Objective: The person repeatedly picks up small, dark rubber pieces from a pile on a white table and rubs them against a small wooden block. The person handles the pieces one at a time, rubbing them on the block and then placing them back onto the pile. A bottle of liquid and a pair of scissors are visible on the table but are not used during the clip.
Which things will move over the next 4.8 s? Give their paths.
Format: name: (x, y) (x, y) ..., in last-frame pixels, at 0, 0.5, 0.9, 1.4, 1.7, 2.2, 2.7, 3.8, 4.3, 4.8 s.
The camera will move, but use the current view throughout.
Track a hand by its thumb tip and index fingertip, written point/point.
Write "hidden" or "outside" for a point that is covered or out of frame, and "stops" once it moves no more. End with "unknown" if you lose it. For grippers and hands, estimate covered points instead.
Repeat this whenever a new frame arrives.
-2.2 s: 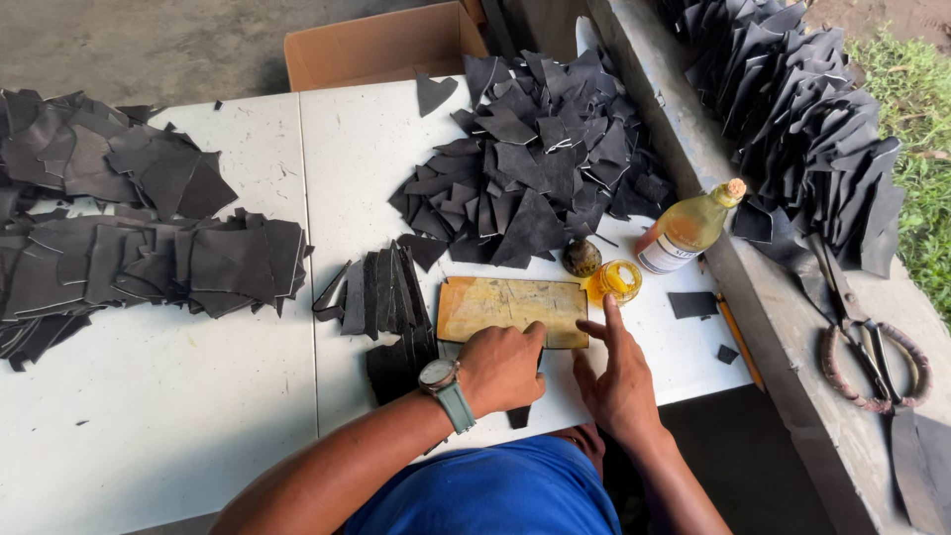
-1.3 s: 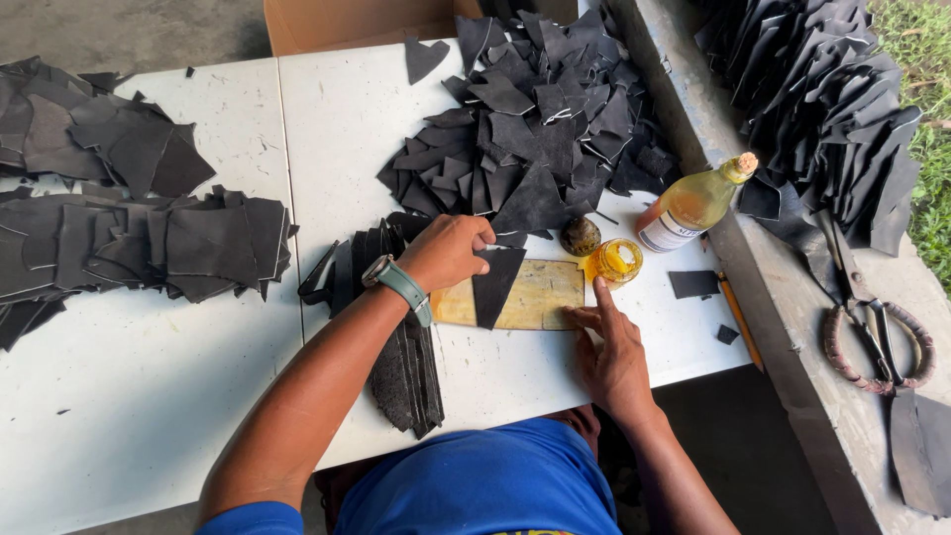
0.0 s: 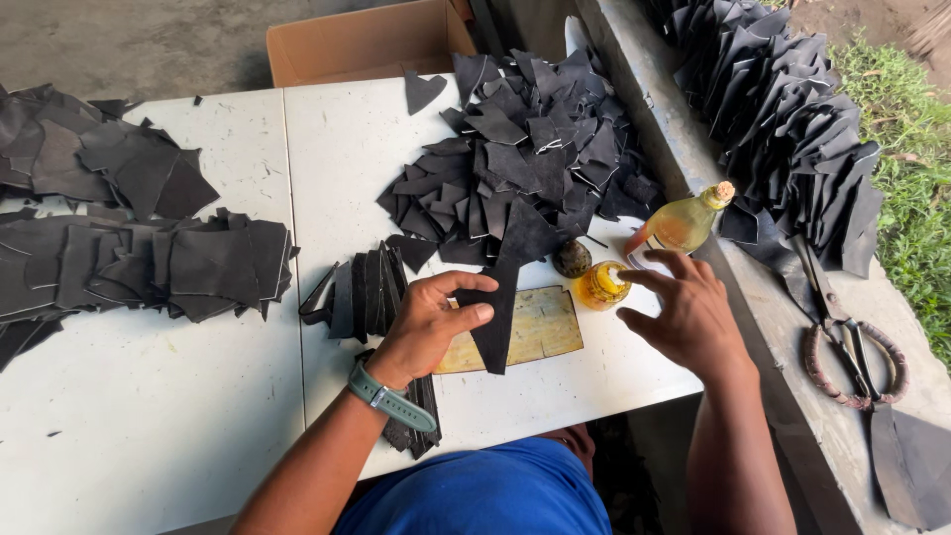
narrow triangular black rubber piece: (495, 312) (513, 333) (517, 343) (511, 335) (504, 332) (493, 306) (496, 297) (496, 299) (502, 300) (503, 317)
left hand: (488, 314)/(493, 291) (500, 338)/(513, 295) (506, 342)/(518, 301) (502, 335)/(514, 293) (496, 333)/(507, 291) (490, 331)/(494, 290) (502, 335)/(500, 270) (494, 342)/(494, 281) (494, 348)/(498, 290) (489, 366)/(501, 305)
right hand: (623, 317)/(623, 279) (598, 390)/(571, 297) (576, 377)/(560, 289) (555, 408)/(534, 343) (546, 412)/(528, 363) (605, 396)/(540, 310) (563, 406)/(525, 319) (596, 364)/(594, 296) (534, 407)/(522, 353) (542, 362)/(536, 305)

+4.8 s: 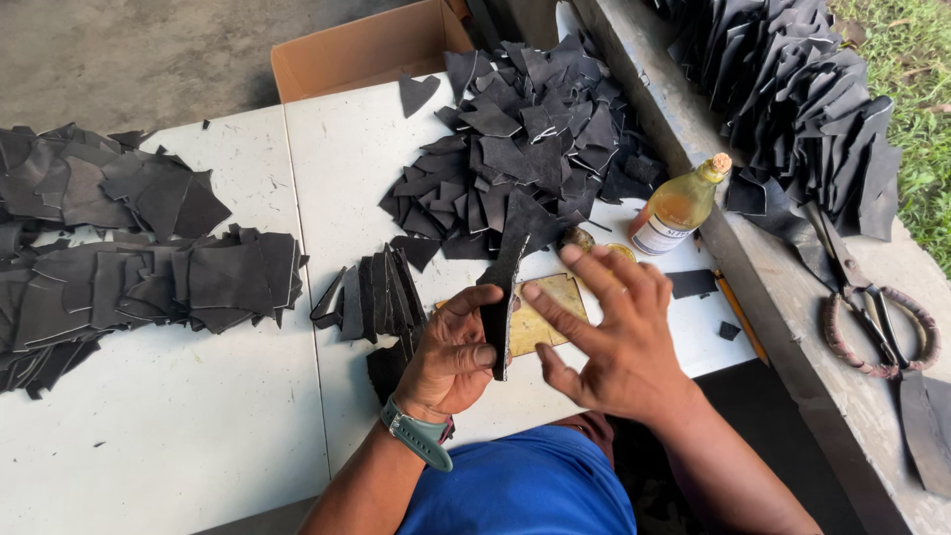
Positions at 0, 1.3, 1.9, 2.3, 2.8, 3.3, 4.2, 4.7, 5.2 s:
narrow triangular black rubber piece: (499, 306) (507, 343) (505, 337) (502, 327) (495, 320) (500, 337) (312, 307) (279, 334) (335, 311)
left hand: (487, 355)/(498, 294) (494, 369)/(509, 304) (495, 364)/(512, 292) (493, 359)/(511, 289) (490, 345)/(501, 280) (486, 366)/(502, 298) (293, 331)/(300, 319) (262, 361)/(259, 348) (313, 341)/(321, 326)
right hand: (541, 349)/(529, 292) (568, 341)/(561, 271) (547, 365)/(530, 316) (546, 380)/(535, 326) (522, 456)/(500, 405) (539, 345)/(531, 290) (574, 337)/(583, 278) (561, 335)/(571, 275) (551, 338)/(562, 278)

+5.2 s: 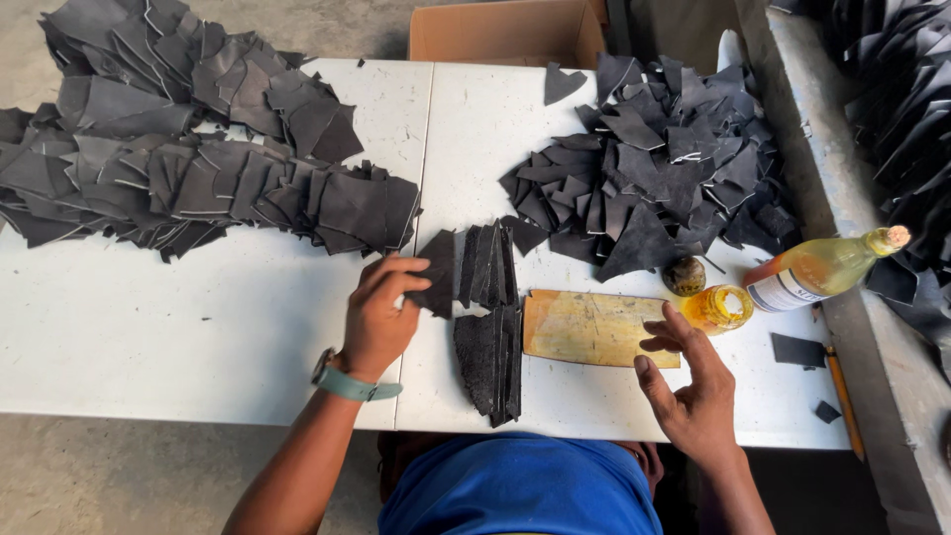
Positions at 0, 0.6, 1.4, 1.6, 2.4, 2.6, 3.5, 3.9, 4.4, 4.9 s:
wide triangular black rubber piece: (639, 244) (639, 244) (647, 251) (642, 251) (637, 315) (609, 288) (591, 323) (586, 319) (588, 320) (601, 326)
left hand: (408, 296)/(421, 284) (489, 266)/(504, 265) (636, 235)/(635, 222) (637, 245)/(636, 233) (608, 308)/(610, 293) (586, 294)/(585, 275) (575, 315)/(568, 284) (575, 310)/(571, 288) (533, 255)/(540, 242) (601, 311)/(591, 291)
right hand: (638, 360)/(667, 304) (641, 363)/(668, 307) (697, 331)/(709, 309) (699, 326)/(706, 304) (777, 360)/(797, 320) (760, 370)/(793, 325) (634, 384)/(683, 316) (633, 379)/(680, 310) (614, 402)/(646, 322) (617, 403)/(656, 321)

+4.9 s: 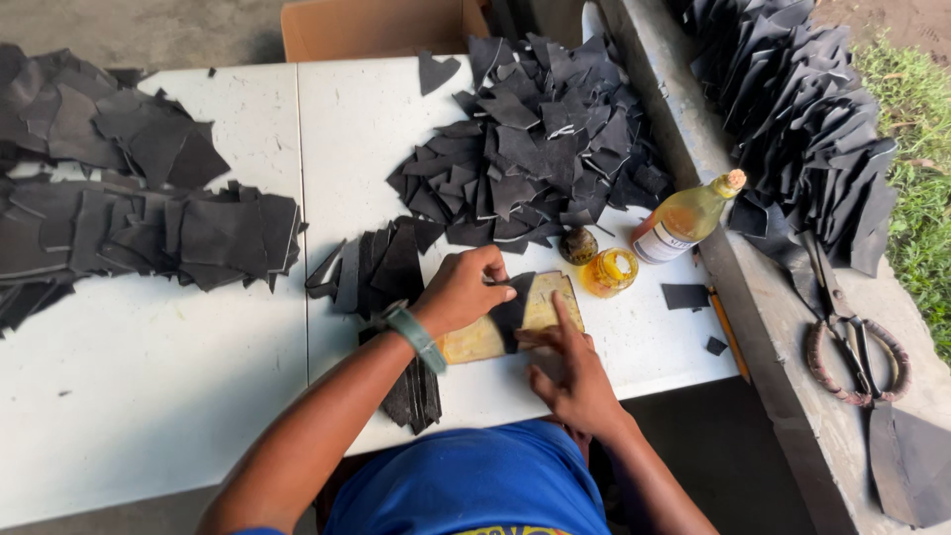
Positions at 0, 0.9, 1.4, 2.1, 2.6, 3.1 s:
wide triangular black rubber piece: (511, 308) (495, 308) (494, 308) (492, 308) (491, 308) (499, 292)
left hand: (511, 293)/(499, 275) (485, 290)/(488, 273) (486, 290)/(490, 273) (483, 290)/(485, 271) (483, 292)/(485, 272) (468, 322)/(449, 317)
right hand: (537, 380)/(561, 294) (545, 344)/(584, 274) (550, 344)/(579, 281) (518, 372)/(539, 291) (521, 373)/(543, 292) (550, 341)/(611, 286)

